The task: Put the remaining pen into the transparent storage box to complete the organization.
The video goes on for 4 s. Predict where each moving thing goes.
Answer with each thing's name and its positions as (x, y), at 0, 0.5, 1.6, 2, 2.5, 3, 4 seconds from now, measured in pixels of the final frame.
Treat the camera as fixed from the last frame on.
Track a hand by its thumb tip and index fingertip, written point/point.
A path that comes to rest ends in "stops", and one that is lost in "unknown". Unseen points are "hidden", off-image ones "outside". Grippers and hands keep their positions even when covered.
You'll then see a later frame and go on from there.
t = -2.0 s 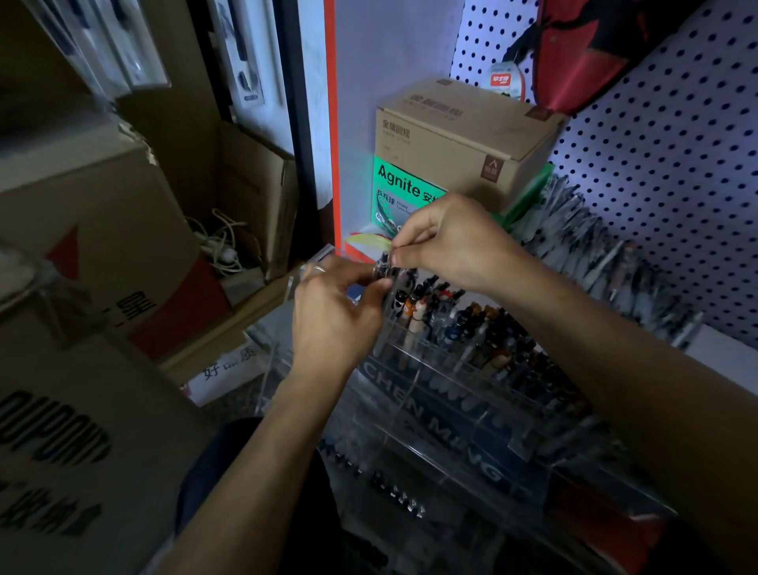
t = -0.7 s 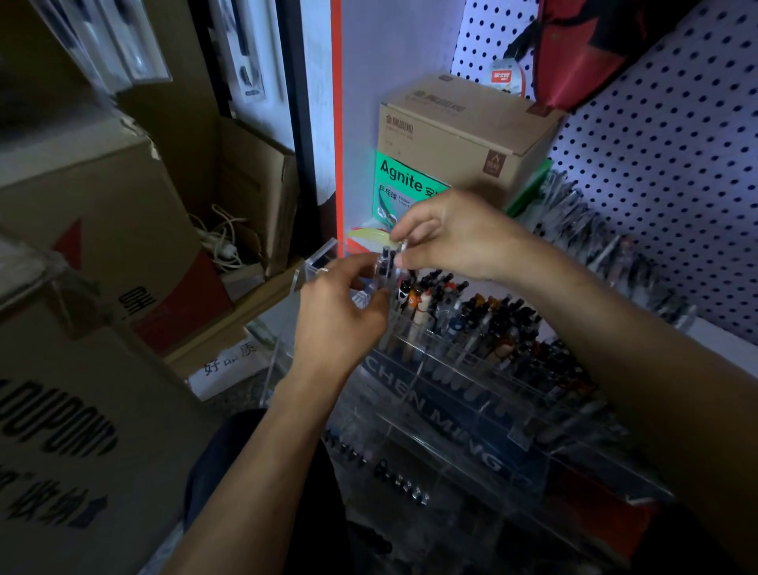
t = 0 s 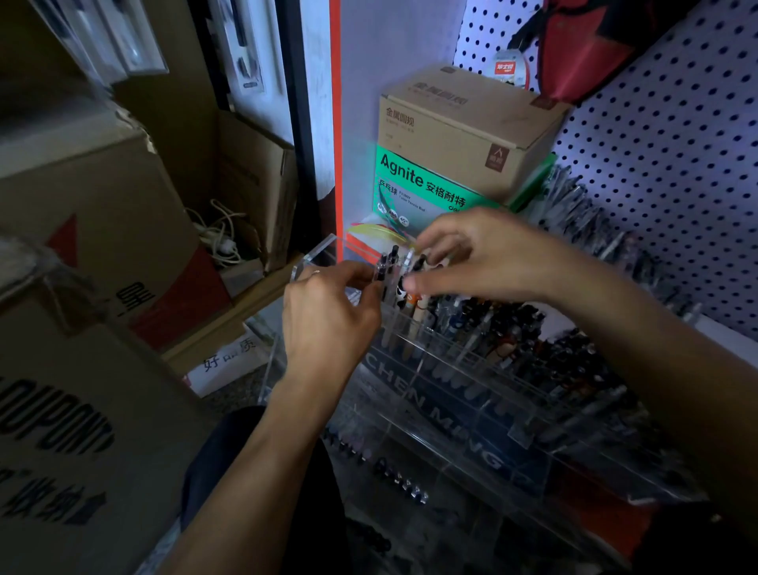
clear gel pen with gray grip: hidden hidden hidden hidden hidden (737, 359) (687, 270)
left hand: (376, 280)/(376, 272) (373, 284)/(374, 264) (580, 290)/(601, 285) (715, 323)/(707, 323) (691, 337)/(705, 330) (716, 361)/(722, 348) (700, 267)/(703, 245)
right hand: (402, 285)/(410, 250) (406, 287)/(415, 255) (642, 288)/(639, 270) outside outside outside outside

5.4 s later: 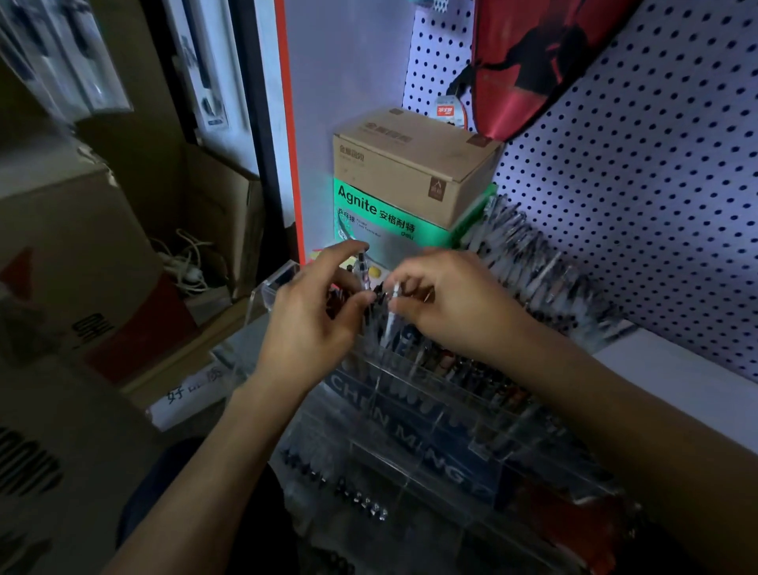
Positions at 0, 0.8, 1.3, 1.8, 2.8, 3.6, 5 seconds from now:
left hand: (369, 290)/(364, 247) (369, 312)/(368, 302) (351, 303)/(339, 250) (331, 311)/(360, 271) (336, 310)/(349, 282) (488, 284)/(506, 280) (644, 360)/(629, 357)
right hand: (388, 301)/(380, 287) (376, 311)/(399, 315) (381, 324)/(394, 266) (378, 320)/(372, 272) (353, 323)/(359, 298) (553, 293)/(549, 280) (699, 370)/(692, 386)

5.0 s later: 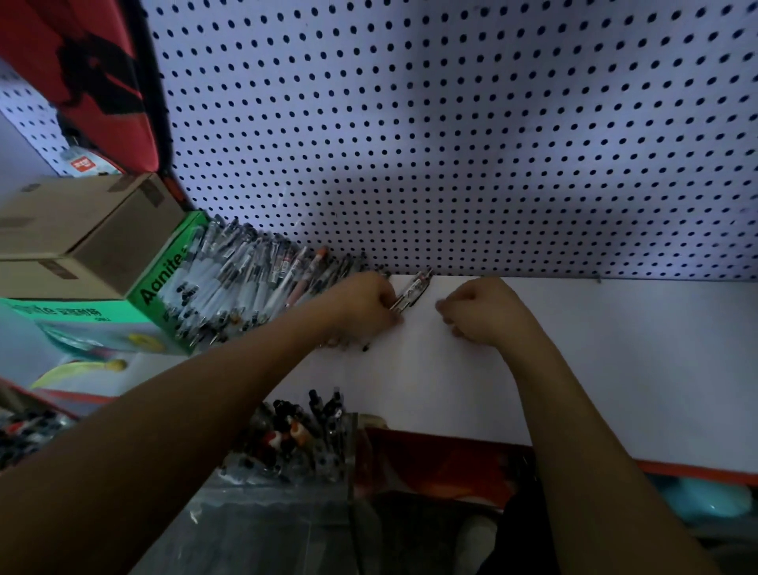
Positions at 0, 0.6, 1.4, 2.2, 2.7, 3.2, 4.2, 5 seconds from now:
clear gel pen with red label: (406, 296) (320, 273) outside hidden hidden hidden hidden hidden
clear gel pen with gray grip: (411, 298) (394, 291) outside outside hidden hidden hidden hidden
clear gel pen with gray grip: hidden hidden hidden hidden hidden hidden (413, 329) (347, 282)
clear gel pen with gray grip: hidden hidden hidden hidden hidden hidden (431, 335) (386, 288)
left hand: (400, 315)/(381, 321) (327, 264)/(337, 275) outside outside (23, 395)/(18, 388) (323, 316)/(331, 312) (401, 352)/(383, 337) (361, 297)/(360, 300)
right hand: (440, 301)/(449, 314) (413, 257)/(404, 264) outside outside (129, 349)/(128, 342) (399, 313)/(402, 309) (455, 307)/(469, 321) (414, 252)/(405, 264)

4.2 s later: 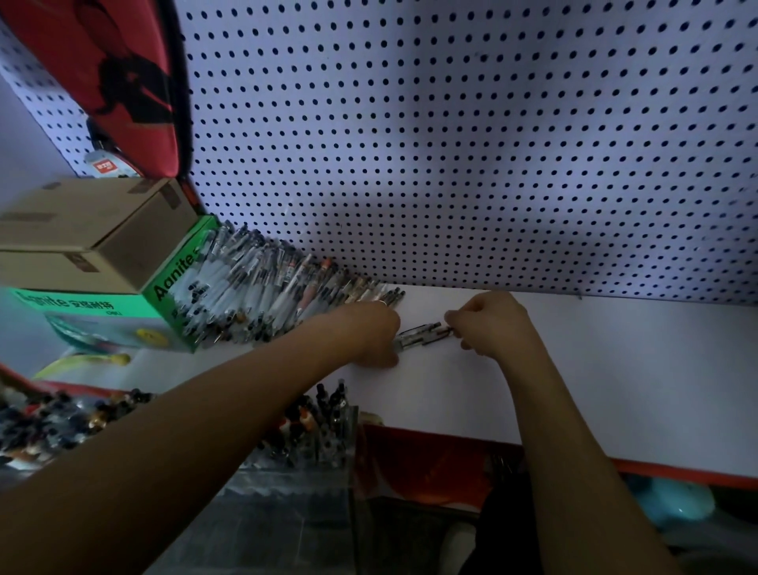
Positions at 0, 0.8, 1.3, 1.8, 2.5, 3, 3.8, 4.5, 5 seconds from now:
clear gel pen with gray grip: (409, 334) (354, 285) (56, 345) outside outside hidden hidden hidden hidden
clear gel pen with gray grip: (426, 339) (390, 291) (156, 310) outside outside hidden hidden hidden hidden
clear gel pen with gray grip: hidden hidden hidden hidden hidden hidden (390, 318) (408, 315) (267, 286)
clear gel pen with gray grip: hidden hidden hidden hidden hidden hidden (402, 335) (417, 315) (336, 305)
left hand: (397, 355)/(380, 340) (366, 300)/(364, 302) (44, 326)/(84, 317) outside outside (138, 354)/(138, 346) (375, 334)/(367, 334) (414, 333)/(388, 332) (264, 287)/(279, 283)
right hand: (449, 314)/(461, 328) (415, 260)/(406, 271) (208, 253)/(206, 261) outside outside (194, 331)/(191, 325) (450, 330)/(441, 327) (430, 302)/(427, 308) (351, 274)/(334, 278)

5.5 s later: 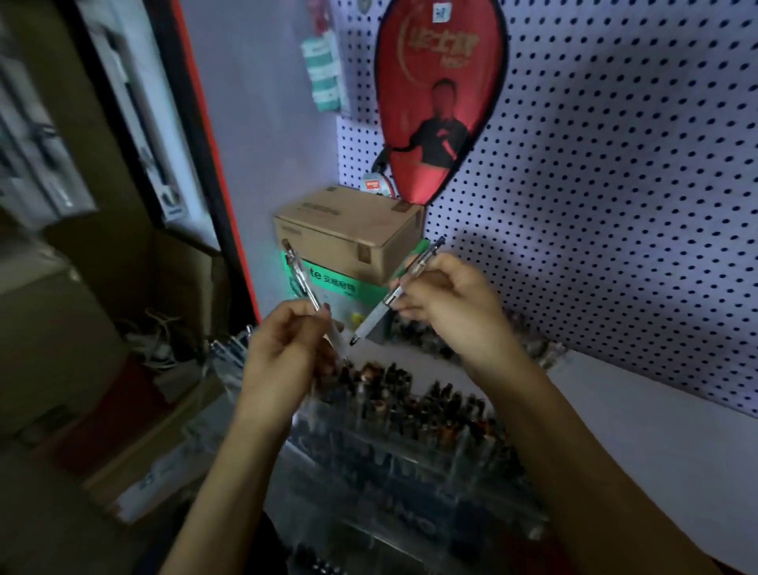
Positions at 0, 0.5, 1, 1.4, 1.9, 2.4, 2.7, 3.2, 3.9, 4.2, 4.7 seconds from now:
clear gel pen with gray grip: (314, 300) (204, 328) (217, 349) hidden hidden hidden hidden hidden hidden hidden hidden
clear gel pen with gray grip: (397, 293) (282, 291) (291, 351) hidden hidden hidden hidden hidden hidden hidden hidden
clear gel pen with gray grip: hidden hidden hidden hidden hidden hidden (566, 376) (602, 363) (416, 315) (290, 306) (217, 330)
white pen: hidden hidden hidden hidden hidden (565, 368) (572, 381) (615, 365) (502, 318) (374, 297) (276, 310)
left hand: (323, 313)/(329, 326) (216, 331)/(211, 328) (225, 348)/(209, 323) (297, 338)/(302, 330) (495, 345)/(497, 338) (550, 371)/(542, 367) (554, 383)/(545, 373) (611, 373)/(586, 378) (418, 323)/(427, 310) (300, 315)/(308, 310) (223, 336)/(221, 327)
right hand: (405, 280)/(402, 273) (276, 284)/(291, 285) (292, 320)/(283, 313) (350, 331)/(340, 322) (540, 344)/(533, 343) (606, 384)/(599, 374) (628, 384)/(620, 372) (648, 351)/(635, 362) (521, 302)/(513, 305) (380, 286)/(377, 288) (274, 292)/(278, 296)

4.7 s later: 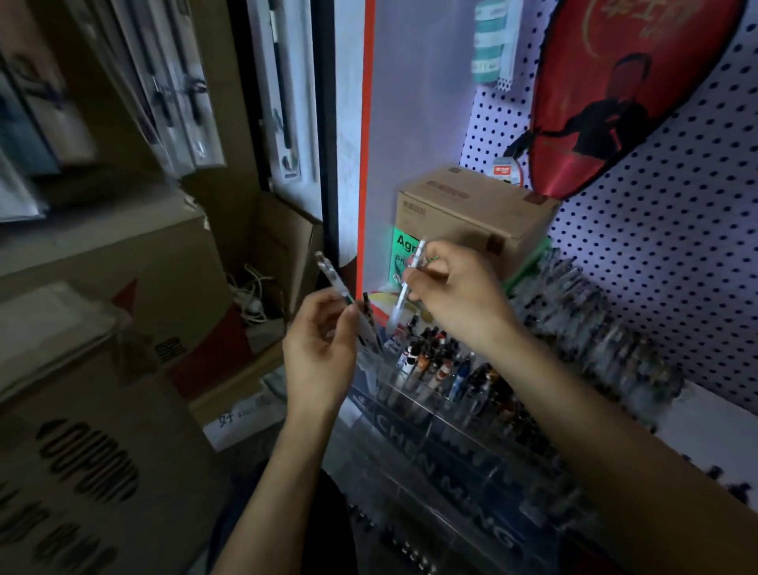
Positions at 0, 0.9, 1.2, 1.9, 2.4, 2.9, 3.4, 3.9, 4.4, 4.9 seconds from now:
clear gel pen with gray grip: (346, 299) (357, 314) (355, 317) hidden hidden hidden hidden hidden hidden hidden
white pen: (405, 288) (381, 305) (379, 315) hidden hidden hidden hidden hidden hidden hidden
clear gel pen with gray grip: hidden hidden hidden hidden hidden hidden (716, 404) (730, 390) (481, 300) (343, 297)
white pen: hidden hidden hidden hidden hidden (696, 411) (724, 411) (757, 397) (562, 310) (414, 276)
left hand: (351, 305)/(349, 296) (372, 307)/(357, 295) (365, 319)/(348, 302) (555, 355)/(570, 355) (684, 399)/(676, 395) (679, 420)/(678, 407) (705, 413)/(688, 415) (732, 409)/(699, 414) (488, 310)/(499, 304) (355, 302)/(361, 307)
right hand: (406, 270)/(409, 274) (387, 305)/(385, 306) (388, 319)/(388, 314) (598, 359)/(594, 350) (750, 429)/(739, 436) outside outside outside/(755, 380) (582, 277)/(576, 283) (415, 250)/(417, 260)

